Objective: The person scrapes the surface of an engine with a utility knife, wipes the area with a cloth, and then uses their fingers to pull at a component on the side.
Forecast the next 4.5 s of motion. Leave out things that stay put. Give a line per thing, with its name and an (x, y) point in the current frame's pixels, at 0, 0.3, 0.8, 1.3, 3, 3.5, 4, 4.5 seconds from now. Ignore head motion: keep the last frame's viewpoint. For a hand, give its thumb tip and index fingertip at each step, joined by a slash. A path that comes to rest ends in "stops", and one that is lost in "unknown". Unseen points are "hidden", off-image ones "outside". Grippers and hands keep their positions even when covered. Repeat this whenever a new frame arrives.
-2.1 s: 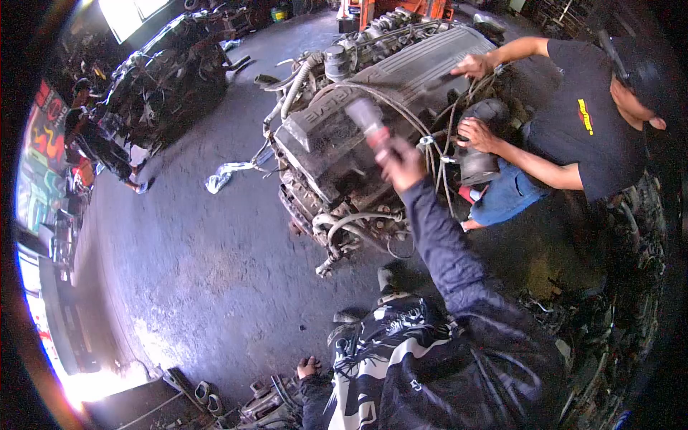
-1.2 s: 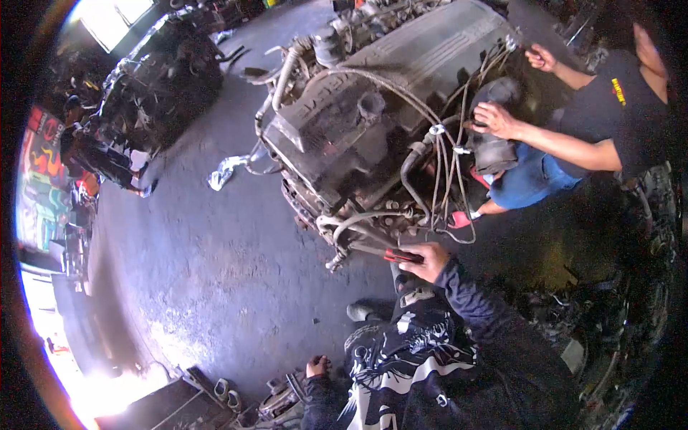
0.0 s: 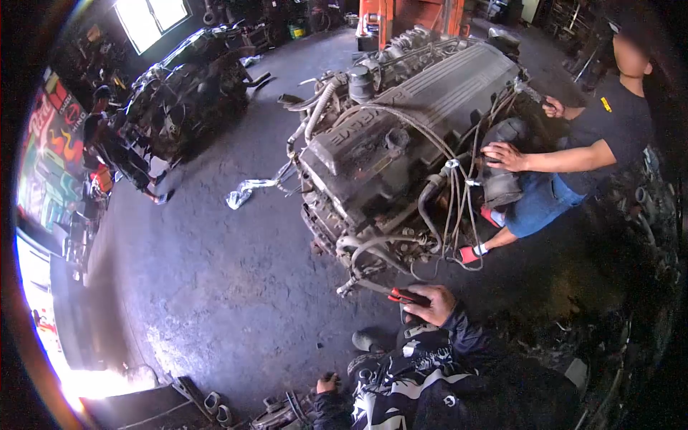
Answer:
red and black utility knife: (396, 295) (360, 336) (321, 299) (302, 269) (310, 264) (241, 264) (329, 206) (342, 204)
left hand: (336, 374)/(337, 375) (329, 384)/(329, 385) (310, 369)/(311, 370) (243, 315)/(245, 316) (238, 286)/(239, 287) (202, 284)/(204, 284) (191, 297)/(193, 299) (217, 313)/(218, 315)
right hand: (407, 309)/(408, 293) (371, 346)/(369, 328) (330, 307)/(331, 295) (303, 278)/(310, 270) (300, 271)/(313, 272) (236, 278)/(250, 273) (318, 218)/(333, 214) (340, 222)/(350, 206)

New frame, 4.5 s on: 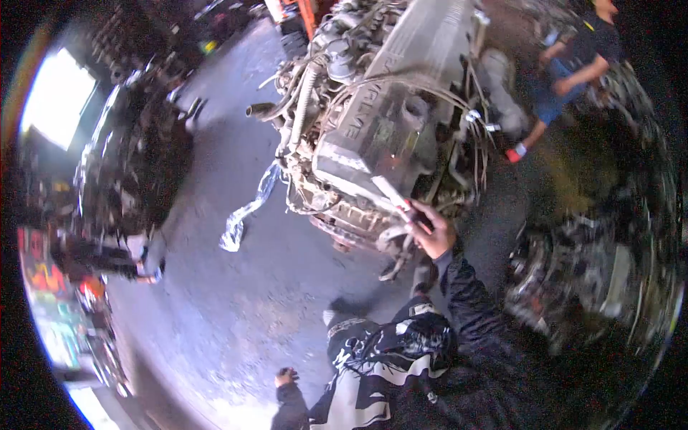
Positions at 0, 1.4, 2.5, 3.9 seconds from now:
red and black utility knife: (402, 204) (442, 152) (433, 178) hidden
left hand: (292, 368)/(293, 368) (437, 334)/(435, 338) (418, 341)/(418, 342) (411, 339)/(412, 340)
right hand: (410, 224)/(412, 202) (459, 167)/(444, 147) (449, 188)/(436, 166) (566, 141)/(553, 127)

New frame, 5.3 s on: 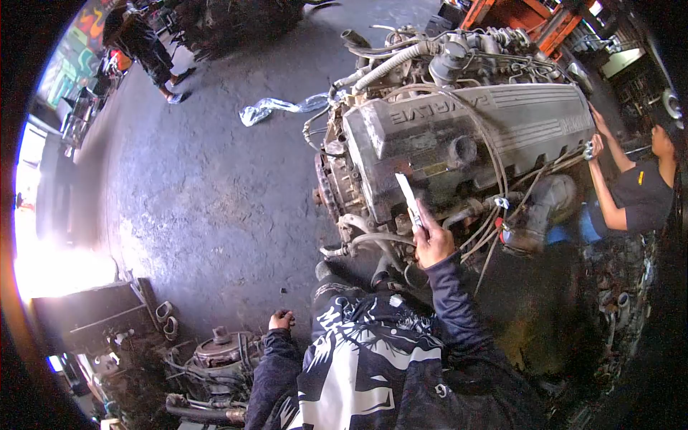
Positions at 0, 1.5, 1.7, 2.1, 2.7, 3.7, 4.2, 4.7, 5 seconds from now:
red and black utility knife: (414, 210) (406, 196) (411, 193) (408, 195) (403, 201) (411, 223) (419, 217) (401, 223) (420, 212)
left hand: (291, 312)/(291, 313) (292, 314)/(292, 315) (292, 316)/(293, 316) (293, 316)/(293, 316) (293, 316)/(294, 316) (292, 313)/(293, 313) (285, 320)/(282, 321) (273, 339)/(270, 338) (305, 363)/(298, 360)
right hand: (416, 230)/(418, 202) (402, 213)/(405, 191) (403, 216)/(406, 192) (399, 217)/(403, 194) (409, 222)/(412, 198) (406, 233)/(415, 219) (408, 225)/(414, 217) (406, 226)/(409, 218) (414, 224)/(419, 214)

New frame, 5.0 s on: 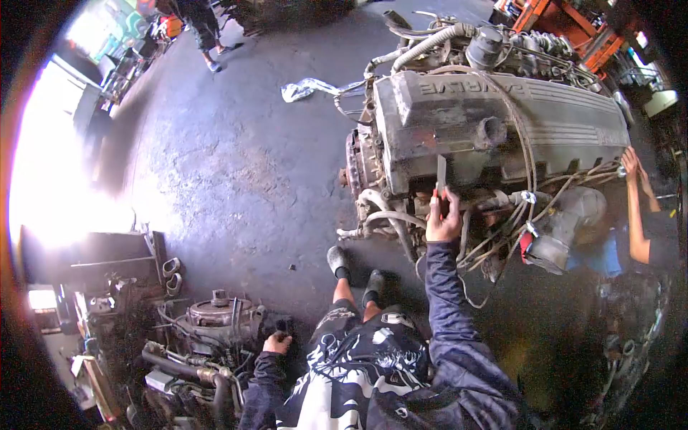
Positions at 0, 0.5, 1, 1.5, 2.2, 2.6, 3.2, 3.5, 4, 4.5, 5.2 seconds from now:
red and black utility knife: (440, 189) (417, 203) (437, 185) (417, 194) (428, 185) (420, 186) (407, 199) (414, 197) (403, 198) (417, 194) (406, 200)
left hand: (290, 338)/(284, 334) (292, 351)/(288, 349) (291, 350)/(288, 349) (292, 349)/(289, 347) (294, 348)/(289, 346) (295, 352)/(292, 351) (293, 357)/(291, 356) (290, 352)/(287, 352) (290, 349)/(286, 348) (293, 354)/(291, 353) (293, 355)/(290, 354)
right hand: (431, 201)/(439, 192) (424, 208)/(427, 195) (425, 200)/(432, 187) (422, 200)/(429, 187) (418, 198)/(425, 188) (416, 199)/(421, 190) (409, 209)/(416, 198) (407, 210)/(414, 199) (408, 207)/(417, 193) (404, 207)/(409, 195) (410, 210)/(416, 196)

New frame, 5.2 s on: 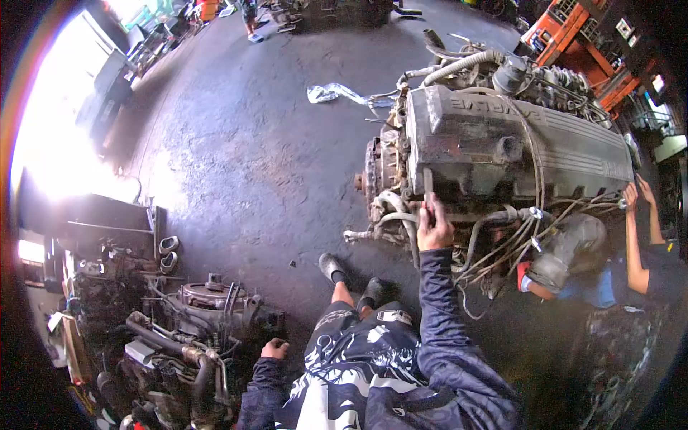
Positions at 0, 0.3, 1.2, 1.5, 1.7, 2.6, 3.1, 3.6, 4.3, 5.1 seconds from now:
red and black utility knife: (429, 198) (441, 198) (428, 197) (443, 194) (443, 194) (473, 180) (444, 171) (395, 172) hidden hidden
left hand: (287, 345)/(284, 343) (288, 337)/(284, 335) (288, 342)/(286, 341) (289, 342)/(286, 341) (288, 340)/(285, 340) (279, 331)/(277, 331) (254, 266)/(254, 268) (244, 266)/(244, 269) (259, 256)/(260, 258) (257, 259)/(257, 262)
right hand: (431, 208)/(438, 196) (429, 211)/(437, 197) (430, 207)/(439, 194) (431, 205)/(439, 192) (430, 205)/(438, 190) (462, 192)/(469, 177) (427, 182)/(435, 169) (389, 191)/(403, 175) (418, 135)/(423, 132) (398, 137)/(404, 135)

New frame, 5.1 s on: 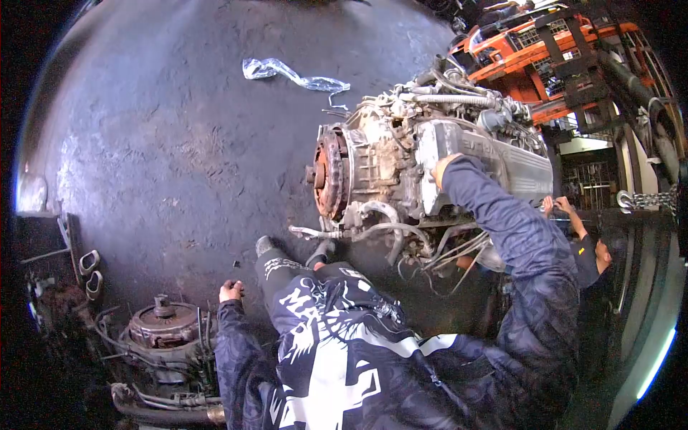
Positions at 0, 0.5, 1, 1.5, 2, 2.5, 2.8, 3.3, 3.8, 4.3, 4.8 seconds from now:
red and black utility knife: hidden hidden hidden (456, 170) (468, 207) (471, 188) (476, 184) (470, 176) (462, 165) (447, 164) (459, 169)
left hand: (239, 281)/(238, 284) (241, 286)/(240, 289) (239, 287)/(239, 288) (242, 284)/(241, 285) (246, 286)/(246, 288) (301, 250)/(297, 252) (421, 216)/(415, 213) (467, 183)/(464, 176) (462, 176)/(458, 163) (446, 176)/(445, 160) (460, 180)/(455, 166)
right hand: (447, 181)/(443, 175) (455, 183)/(443, 173) (456, 186)/(447, 177) (461, 174)/(457, 163) (466, 210)/(468, 204) (471, 204)/(476, 188) (476, 196)/(480, 182) (467, 185)/(474, 179) (498, 182)/(505, 180) (499, 168)/(504, 165) (498, 169)/(504, 165)

